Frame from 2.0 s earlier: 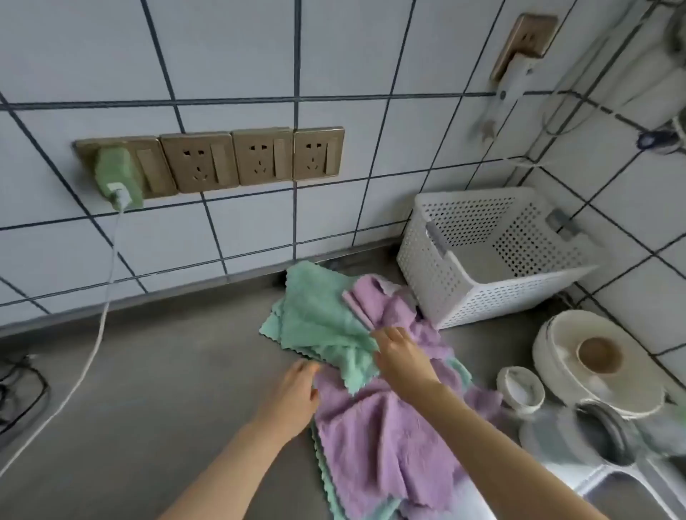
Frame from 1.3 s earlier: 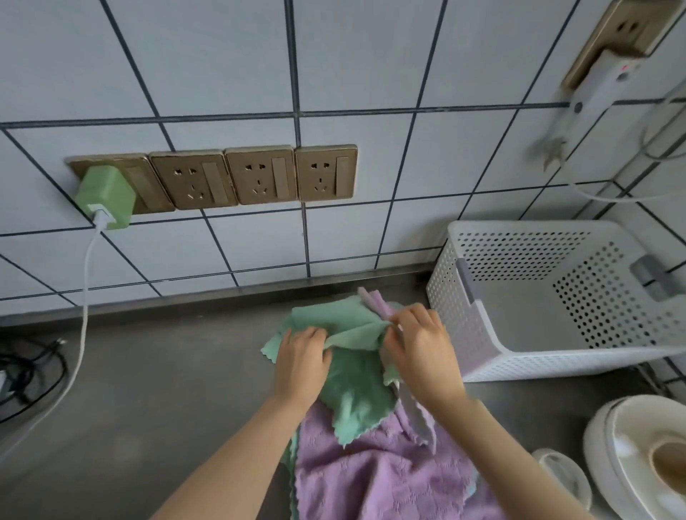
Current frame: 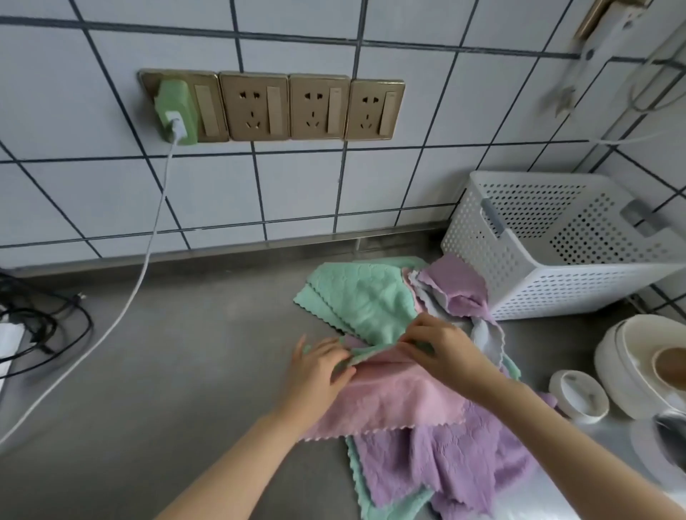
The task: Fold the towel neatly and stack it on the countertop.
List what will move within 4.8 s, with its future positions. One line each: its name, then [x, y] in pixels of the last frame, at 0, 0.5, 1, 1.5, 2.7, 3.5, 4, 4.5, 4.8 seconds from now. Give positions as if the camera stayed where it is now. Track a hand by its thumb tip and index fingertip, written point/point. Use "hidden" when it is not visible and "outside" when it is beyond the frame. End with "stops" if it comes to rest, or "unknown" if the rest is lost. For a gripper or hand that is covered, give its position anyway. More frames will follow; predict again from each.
green and pink towel: [388, 391] [274, 481] [225, 466] [229, 449] [202, 507] [223, 485] [221, 483] outside outside
left hand: [357, 371]/[355, 355] [230, 417]/[198, 446] [158, 385]/[158, 390] [144, 406]/[161, 381] outside [120, 492]/outside [102, 500]/[84, 481] outside outside
right hand: [398, 345]/[399, 347] [332, 353]/[355, 378] [276, 360]/[291, 363] [270, 361]/[264, 354] [316, 519]/[323, 514] [300, 426]/[314, 440] [315, 424]/[325, 413] outside/[290, 515] outside

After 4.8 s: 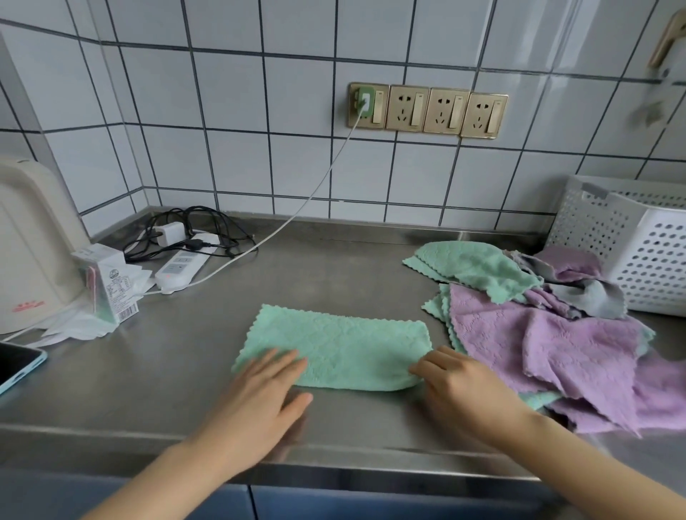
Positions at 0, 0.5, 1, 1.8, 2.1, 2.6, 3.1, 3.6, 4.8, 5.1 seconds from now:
green and pink towel: [336, 348] [341, 359] [331, 397] [313, 347] [308, 343] [297, 307] [272, 294] [259, 292] stops
green and pink towel: [477, 268] [477, 268] [477, 268] [477, 268] [477, 268] [477, 268] [477, 268] [477, 268] [498, 257] [505, 228]
left hand: [314, 397]/[311, 344] [336, 392]/[353, 364] [255, 414]/[296, 391] [277, 347]/[262, 346] [302, 372]/[303, 330] [240, 352]/[262, 331] [234, 315]/[246, 300] [371, 305]/[379, 295] [482, 255]/[484, 255] [437, 225]/[445, 219]
right hand: [435, 386]/[419, 379] [433, 364]/[410, 349] [384, 394]/[355, 390] [366, 331]/[365, 340] [320, 348]/[326, 330] [298, 329]/[302, 300] [295, 319]/[291, 294] [463, 303]/[460, 298] [529, 234]/[528, 241] [564, 192]/[558, 182]

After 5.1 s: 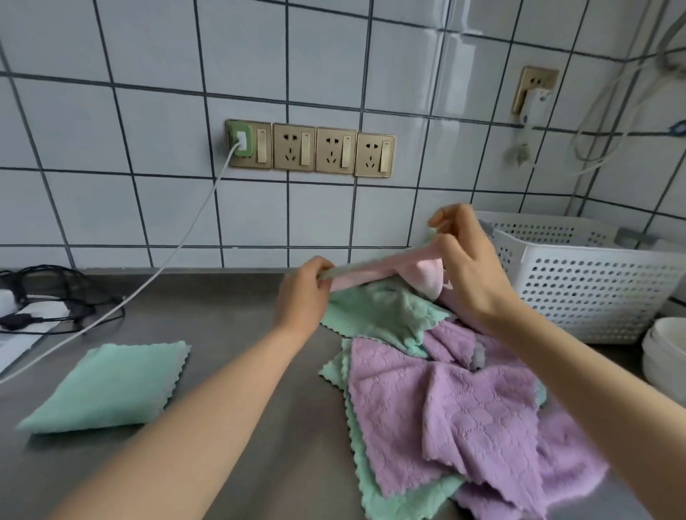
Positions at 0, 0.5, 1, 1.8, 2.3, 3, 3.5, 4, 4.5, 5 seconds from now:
green and pink towel: [397, 273] [284, 320] [245, 478] [229, 477] [179, 515] outside [224, 473] [221, 465] [196, 497] outside
left hand: [323, 275]/[332, 268] [168, 258]/[175, 239] [148, 373]/[120, 385] [163, 390]/[180, 356] outside outside [91, 472]/[61, 490] [82, 448]/[73, 440] outside outside/[243, 509]
right hand: [435, 240]/[429, 229] [376, 226]/[364, 226] [341, 368]/[376, 374] [317, 375]/[310, 362] outside outside [333, 410]/[336, 405] [346, 395]/[347, 389] outside outside

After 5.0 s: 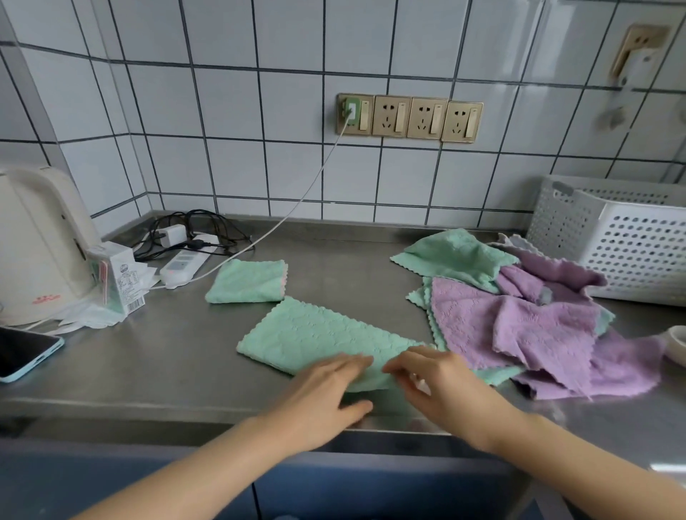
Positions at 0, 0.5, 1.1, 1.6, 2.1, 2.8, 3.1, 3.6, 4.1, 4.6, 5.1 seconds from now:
green and pink towel: [332, 343] [334, 360] [316, 344] [313, 342] [313, 341] [257, 258] [245, 273] [252, 275] stops
left hand: [372, 398]/[375, 352] [328, 382]/[344, 367] [286, 328]/[275, 345] [280, 325]/[262, 318] [289, 334]/[269, 313] [234, 254]/[229, 239] [224, 277]/[216, 269] [229, 276]/[223, 267] [252, 265]/[253, 250] [421, 296]/[422, 289] [471, 288]/[467, 272]
right hand: [398, 380]/[384, 374] [390, 392]/[367, 355] [349, 318]/[360, 337] [352, 315]/[362, 316] [346, 327]/[349, 312] [292, 264]/[306, 252] [274, 275]/[285, 267] [279, 275]/[290, 265] [362, 289]/[356, 281] [501, 304]/[494, 296] [509, 252]/[507, 253]

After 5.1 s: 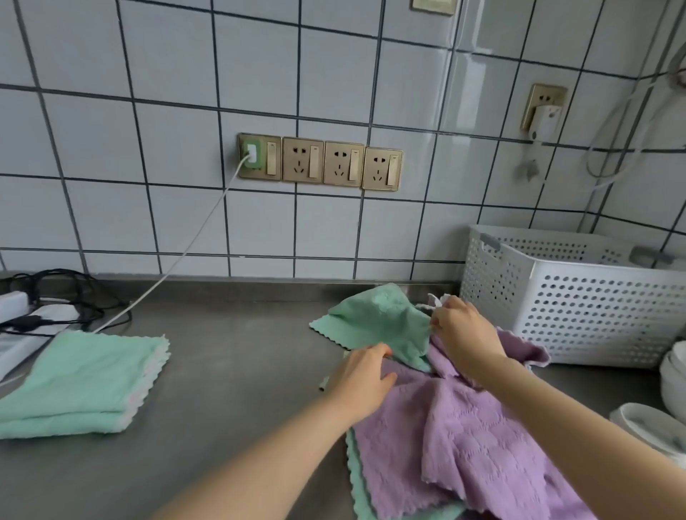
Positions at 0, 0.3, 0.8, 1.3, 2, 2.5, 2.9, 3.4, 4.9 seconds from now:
green and pink towel: [377, 322] [371, 302] [397, 315] [334, 284] outside outside outside [192, 519] [222, 507]
left hand: [395, 371]/[391, 347] [406, 311]/[391, 291] [340, 275]/[352, 272] [252, 224]/[252, 183] [46, 462]/[52, 454] [92, 438]/[104, 400] outside outside [81, 487]/outside
right hand: [438, 320]/[436, 320] [402, 275]/[402, 279] [446, 313]/[455, 312] [440, 203]/[436, 203] [311, 418]/[324, 417] [304, 401]/[287, 394] outside outside [338, 466]/[345, 499]

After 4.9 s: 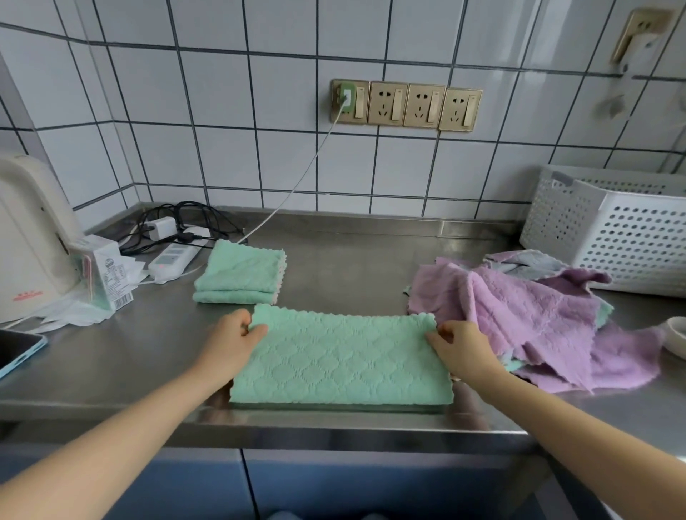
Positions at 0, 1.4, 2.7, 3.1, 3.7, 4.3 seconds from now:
green and pink towel: [343, 357] [341, 366] [313, 354] [313, 352] [313, 354] [254, 253]
left hand: [265, 327]/[242, 333] [282, 440]/[300, 373] [285, 350]/[282, 358] [282, 332]/[269, 342] [283, 336]/[253, 308] [225, 244]/[199, 221]
right hand: [430, 332]/[437, 350] [431, 404]/[422, 401] [346, 342]/[352, 362] [356, 331]/[359, 347] [353, 332]/[364, 330] [292, 256]/[310, 235]

